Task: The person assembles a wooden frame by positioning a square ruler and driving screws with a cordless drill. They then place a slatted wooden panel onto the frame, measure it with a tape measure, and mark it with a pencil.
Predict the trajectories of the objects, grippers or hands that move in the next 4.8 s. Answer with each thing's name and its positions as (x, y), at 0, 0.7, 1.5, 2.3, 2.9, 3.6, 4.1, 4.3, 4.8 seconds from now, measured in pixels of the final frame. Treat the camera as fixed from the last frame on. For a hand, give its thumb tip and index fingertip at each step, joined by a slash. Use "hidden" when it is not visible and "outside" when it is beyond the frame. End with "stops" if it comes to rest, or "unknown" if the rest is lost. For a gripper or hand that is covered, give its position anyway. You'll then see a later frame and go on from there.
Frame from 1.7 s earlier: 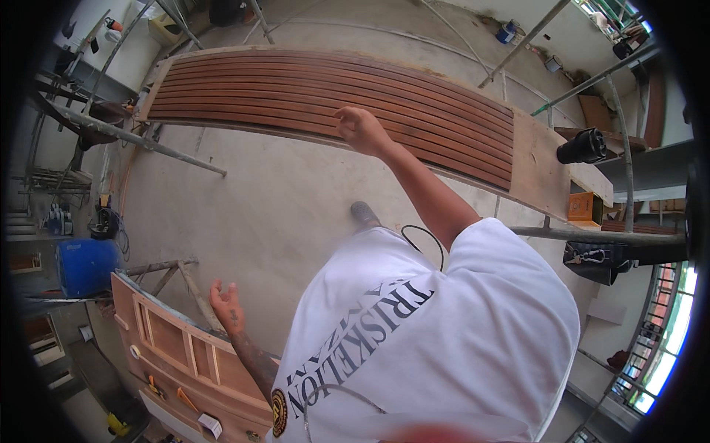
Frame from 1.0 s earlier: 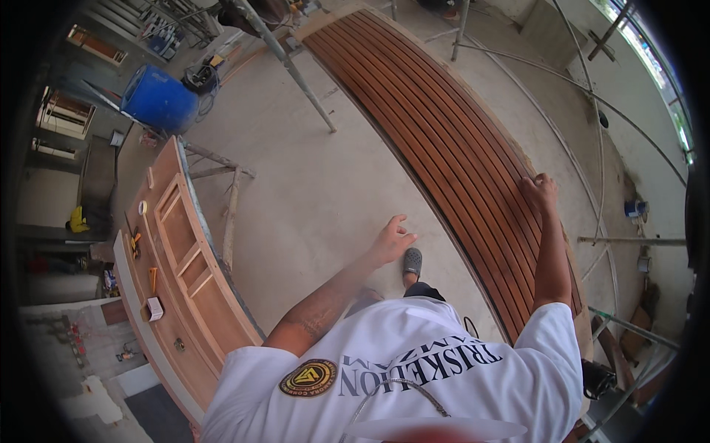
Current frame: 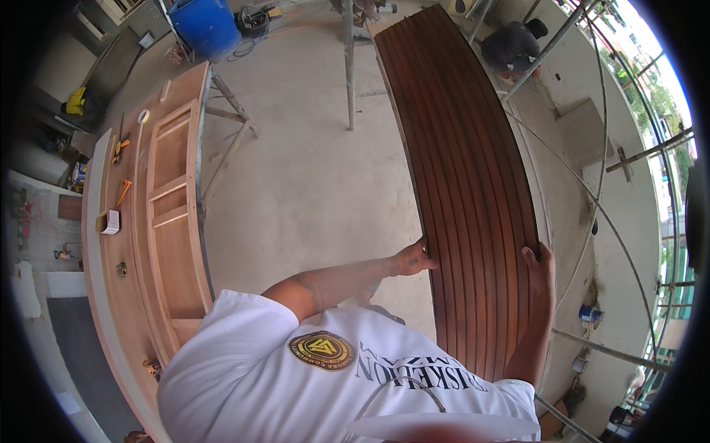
slatted brown wooden panel: (475, 210) (460, 166) (280, 80) (227, 102) (228, 101) (209, 119) (184, 148) (176, 165) (178, 239)
left hand: (437, 264)/(432, 233) (411, 234)/(417, 226) (247, 213)/(255, 193) (204, 217)/(212, 206) (218, 209)/(223, 197) (200, 225)/(207, 210) (174, 246)/(182, 232) (170, 249)/(177, 239) (185, 262)/(192, 256)
right hand: (528, 248)/(534, 256) (532, 299)/(547, 307) (429, 110)/(439, 108) (267, 48)/(289, 41) (276, 60)/(298, 53) (248, 69)/(266, 62) (197, 85)/(209, 74) (186, 88)/(196, 77) (158, 138)/(164, 132)

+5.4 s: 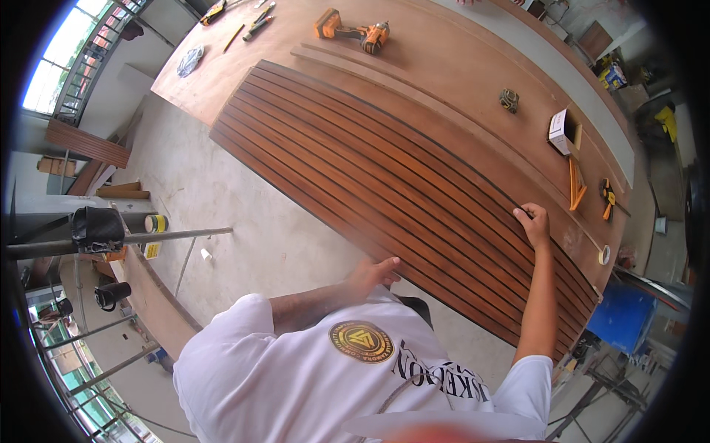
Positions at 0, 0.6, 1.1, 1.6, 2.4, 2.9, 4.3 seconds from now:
slatted brown wooden panel: (410, 199) (476, 250) (427, 221) (425, 213) (474, 242) (472, 236) (493, 256)
tape measure with yellow blade: (509, 100) (509, 100) (509, 100) (509, 100) (509, 100) (509, 100) (488, 94)
left hand: (394, 262)/(394, 267) (359, 243)/(341, 256) (356, 219)/(351, 220) (358, 220)/(350, 221) (336, 205)/(333, 204) (340, 203)/(337, 208) (493, 96)/(483, 78)
right hand: (515, 209)/(516, 212) (564, 291)/(578, 295) (565, 301)/(564, 301) (567, 295)/(565, 296) (563, 296)/(566, 299) (564, 295)/(568, 298) (553, 360)/(560, 357)

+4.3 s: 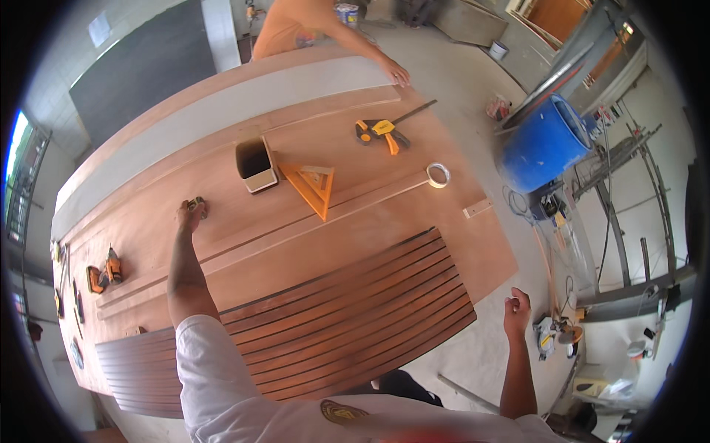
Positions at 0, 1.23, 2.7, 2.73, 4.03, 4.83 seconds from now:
tape measure with yellow blade: (199, 207) (469, 319) (474, 279) (475, 278) (477, 278) (482, 292)
left hand: (202, 205)/(189, 197) (474, 332)/(460, 318) (482, 294)/(461, 281) (483, 291)/(461, 276) (470, 282)/(444, 291) (478, 284)/(449, 286)
right hand: (505, 299)/(510, 289) (482, 302)/(481, 302) (447, 298)/(443, 299) stops

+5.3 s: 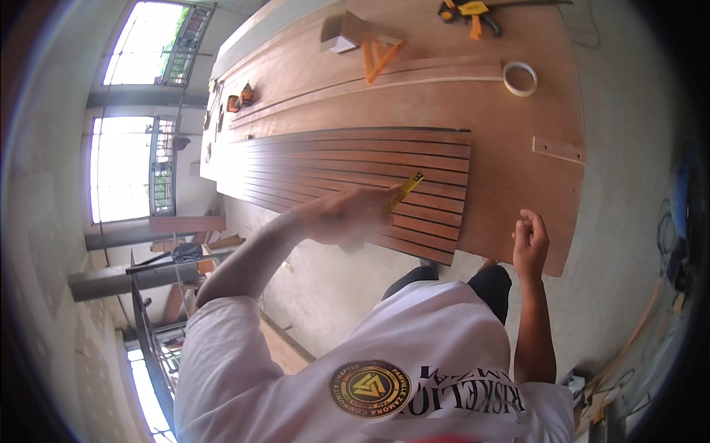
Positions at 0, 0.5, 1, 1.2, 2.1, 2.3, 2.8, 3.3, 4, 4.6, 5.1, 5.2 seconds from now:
slatted brown wooden panel: (322, 172) (322, 172) (322, 172) (322, 172) (322, 172) (322, 172) (322, 172) (322, 172) (322, 172) (289, 151) (275, 157) (275, 157)
tape measure with yellow blade: (372, 221) (302, 294) (267, 270) (251, 255) (223, 205) (219, 204) (226, 206) (231, 210) (242, 202) (303, 215) (314, 213) (313, 215)
left hand: (388, 226)/(399, 201) (296, 277)/(307, 264) (259, 258)/(266, 246) (244, 244)/(251, 236) (225, 210)/(228, 190) (224, 205)/(230, 200) (231, 194)/(237, 197) (232, 199)/(237, 199) (231, 204)/(237, 198) (238, 187)/(243, 189) (239, 185)/(243, 186) (235, 183)/(239, 184)
right hand: (520, 221)/(521, 212) (337, 204)/(336, 197) (272, 218)/(272, 214) (257, 212)/(258, 209) (220, 170)/(224, 173) (205, 160)/(211, 163) (212, 190)/(222, 182) (224, 193)/(231, 191) (236, 181)/(240, 188) (301, 193)/(301, 200) (313, 189)/(313, 195) (311, 190)/(312, 196)

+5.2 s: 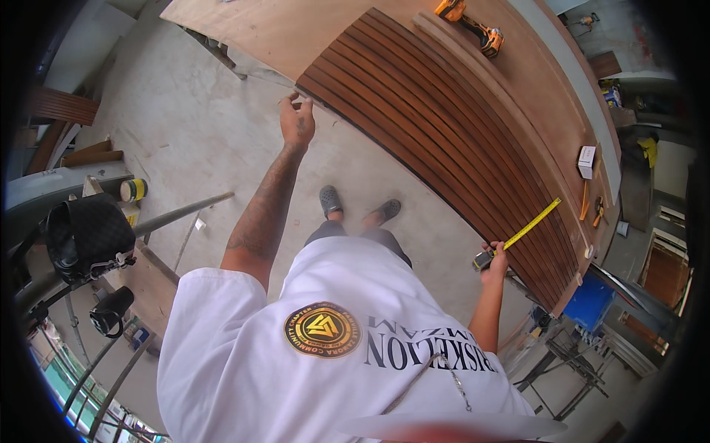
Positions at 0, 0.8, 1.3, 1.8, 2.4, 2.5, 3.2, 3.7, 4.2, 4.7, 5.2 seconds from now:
slatted brown wooden panel: (453, 144) (460, 140) (454, 142) (474, 157) (486, 176) (488, 175) (485, 181) (460, 139) stops
tape measure with yellow blade: (484, 260) (483, 259) (476, 256) (473, 253) (464, 246) (464, 244) (464, 242) (484, 247) (478, 253) (386, 217) (386, 206)
left hand: (309, 94)/(298, 94) (298, 80)/(298, 79) (298, 88)/(299, 84) (292, 89)/(294, 84) (279, 80)/(283, 76) (280, 78)/(283, 73) (284, 82)/(285, 79) (293, 98)/(297, 86) (299, 113)/(292, 100) (335, 134)/(343, 137) (331, 126)/(340, 129)
right hand: (504, 241)/(494, 243) (504, 244)/(494, 244) (498, 238)/(487, 240) (496, 239)/(486, 238) (487, 231)/(476, 233) (486, 228)/(474, 232) (484, 225)/(473, 229) (500, 229)/(491, 234) (495, 226)/(486, 237) (374, 183)/(380, 192) (372, 174)/(380, 183)

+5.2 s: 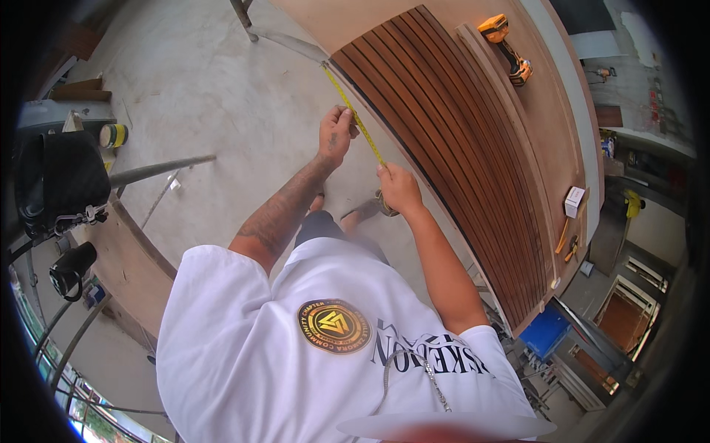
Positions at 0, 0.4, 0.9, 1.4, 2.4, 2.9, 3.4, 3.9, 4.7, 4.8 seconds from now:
tape measure with yellow blade: (386, 203) (399, 224) (475, 329) (496, 350) (487, 362) (498, 393) (505, 388) (490, 377) (495, 350) (496, 347)
left hand: (349, 109)/(356, 114) (344, 100)/(351, 103) (338, 183)/(330, 178) (370, 263)/(365, 256) (456, 301)/(445, 295) (404, 273)/(405, 271) (353, 261)/(344, 253) (377, 174)/(372, 159) (391, 132)/(384, 112) (388, 130)/(381, 110)
right hand: (380, 167)/(384, 178) (392, 197)/(396, 200) (472, 323)/(475, 316) (494, 345)/(495, 341) (492, 369)/(493, 370) (500, 386)/(500, 385) (500, 375)/(499, 373) (486, 358)/(483, 356) (491, 329)/(490, 325) (491, 326)/(490, 323)

